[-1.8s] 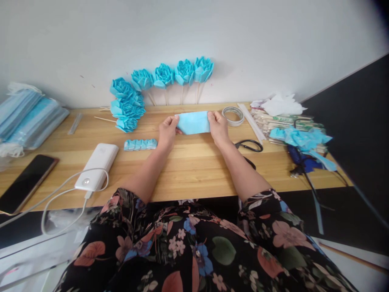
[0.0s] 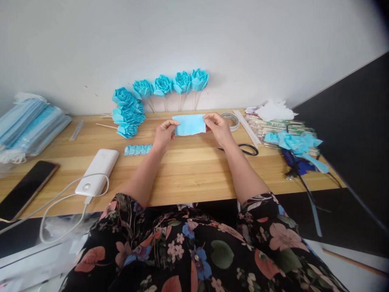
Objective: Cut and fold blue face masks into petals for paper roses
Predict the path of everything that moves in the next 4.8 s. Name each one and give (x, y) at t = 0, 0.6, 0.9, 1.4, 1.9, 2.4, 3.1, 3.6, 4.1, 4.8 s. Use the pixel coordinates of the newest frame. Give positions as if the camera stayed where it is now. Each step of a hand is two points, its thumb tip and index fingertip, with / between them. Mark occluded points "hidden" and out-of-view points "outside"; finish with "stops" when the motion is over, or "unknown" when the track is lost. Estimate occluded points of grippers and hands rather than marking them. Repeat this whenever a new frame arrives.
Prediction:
blue face mask piece: (190, 125) (190, 125) (190, 126) (188, 126) (184, 127) (192, 141) (182, 130) (183, 129) (188, 126) (190, 124)
blue face mask piece: (190, 125) (190, 125) (190, 126) (188, 126) (184, 127) (192, 141) (182, 130) (182, 126) (187, 128) (189, 125)
left hand: (176, 125)/(177, 125) (178, 126)/(180, 122) (176, 126)/(180, 123) (174, 123)/(175, 127) (171, 122)/(170, 126) (186, 130)/(184, 134) (168, 121)/(168, 124) (170, 121)/(168, 127) (175, 120)/(171, 130) (180, 126)/(177, 125)
right hand: (204, 120)/(204, 120) (203, 123)/(202, 121) (203, 122)/(201, 121) (203, 121)/(203, 123) (199, 125)/(199, 128) (188, 132)/(191, 139) (196, 133)/(198, 139) (198, 129)/(191, 121) (198, 123)/(200, 130) (202, 120)/(205, 130)

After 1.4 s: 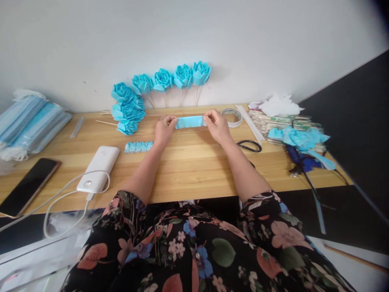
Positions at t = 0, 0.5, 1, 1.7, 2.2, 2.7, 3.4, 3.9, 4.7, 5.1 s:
blue face mask piece: (190, 122) (185, 123) (194, 138) (183, 126) (184, 125) (189, 122) (191, 120) (191, 120) (198, 118) (195, 115)
blue face mask piece: (190, 122) (185, 123) (194, 138) (183, 126) (183, 122) (188, 124) (190, 121) (190, 121) (186, 134) (190, 162)
left hand: (175, 120)/(176, 123) (172, 119)/(170, 123) (187, 126)/(185, 130) (169, 117)/(168, 121) (171, 118)/(169, 124) (175, 116)/(172, 126) (181, 122)/(178, 121) (180, 117)/(175, 126) (172, 130)/(170, 136) (184, 142)/(179, 150)
right hand: (205, 117)/(204, 119) (200, 121)/(201, 124) (190, 129)/(193, 135) (198, 129)/(200, 135) (199, 125)/(193, 117) (200, 118)/(202, 127) (203, 116)/(207, 126) (204, 115)/(207, 125) (208, 110)/(211, 123) (209, 107)/(208, 120)

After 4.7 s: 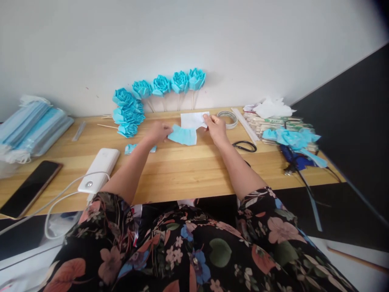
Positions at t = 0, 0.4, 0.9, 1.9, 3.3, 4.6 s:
blue face mask piece: (194, 120) (191, 118) (183, 124) (172, 132) (184, 134) (184, 131)
blue face mask piece: (183, 135) (187, 162) stops
left hand: (169, 132)/(167, 138) (181, 144)/(176, 151) (174, 125)/(174, 123) (175, 128)/(176, 128) (182, 129)/(185, 131) (181, 130)/(178, 132)
right hand: (203, 113)/(206, 125) (203, 110)/(203, 123) (196, 117)/(196, 128) (182, 136)/(180, 138) (186, 124)/(191, 132) (183, 134)/(181, 132)

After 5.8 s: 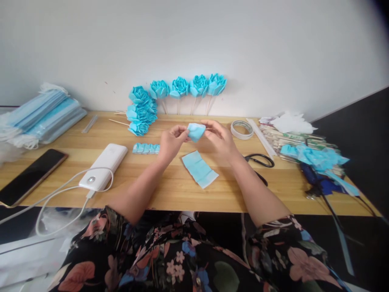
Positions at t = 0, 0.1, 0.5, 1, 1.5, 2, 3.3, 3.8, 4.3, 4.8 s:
blue face mask piece: (196, 131) (198, 132) (201, 138) (202, 137) (202, 139) (199, 136) (192, 133) (196, 136) (194, 135) (184, 128)
left hand: (191, 130)/(188, 133) (192, 132)/(191, 135) (195, 138)/(196, 140) (195, 138)/(195, 141) (198, 138)/(198, 133) (194, 134)/(193, 138) (196, 133)/(193, 132) (199, 137)/(197, 137) (199, 135)/(195, 136) (189, 126)/(184, 129)
right hand: (204, 132)/(200, 124) (202, 135)/(200, 119) (204, 130)/(203, 134) (208, 127)/(206, 130) (206, 129)/(204, 133) (196, 138)/(200, 116) (200, 136)/(197, 120) (201, 130)/(205, 137) (210, 125)/(203, 137) (197, 139)/(200, 143)

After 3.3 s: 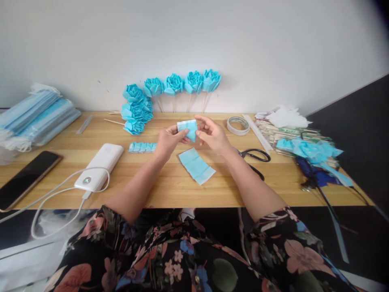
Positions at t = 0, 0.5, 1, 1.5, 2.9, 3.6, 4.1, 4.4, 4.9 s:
blue face mask piece: (188, 130) (192, 133) (190, 132) (180, 125) (170, 120) (177, 122) stops
black-handled scissors: (249, 158) (249, 158) (249, 158) (249, 158) (204, 133) (206, 140) stops
left hand: (192, 130)/(189, 129) (195, 134)/(193, 134) (195, 132)/(191, 133) (184, 123)/(180, 127) (172, 119)/(172, 122) (180, 120)/(179, 126) (176, 121)/(175, 125) (177, 122)/(176, 124) (177, 120)/(178, 124)
right hand: (196, 132)/(193, 117) (197, 127)/(201, 133) (205, 120)/(199, 133) (194, 136)/(197, 140) (205, 126)/(192, 141) (206, 134)/(192, 147) (209, 131)/(194, 144) (207, 133)/(192, 146) (206, 133)/(191, 147)

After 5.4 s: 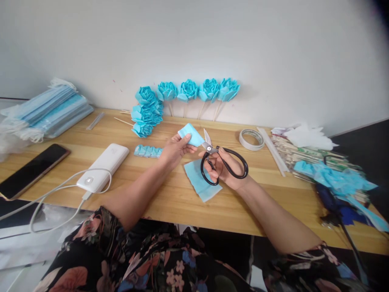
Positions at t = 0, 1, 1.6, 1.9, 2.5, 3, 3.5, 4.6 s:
left hand: (195, 133)/(193, 138) (194, 132)/(191, 136) (194, 132)/(191, 136) (195, 133)/(192, 141) (202, 141)/(198, 145) (200, 137)/(196, 143) stops
right hand: (218, 146)/(201, 157) (213, 148)/(202, 160) (217, 150)/(199, 159) (223, 149)/(199, 158) (220, 149)/(206, 165) (219, 148)/(202, 153) (216, 148)/(198, 145) (218, 150)/(211, 168)

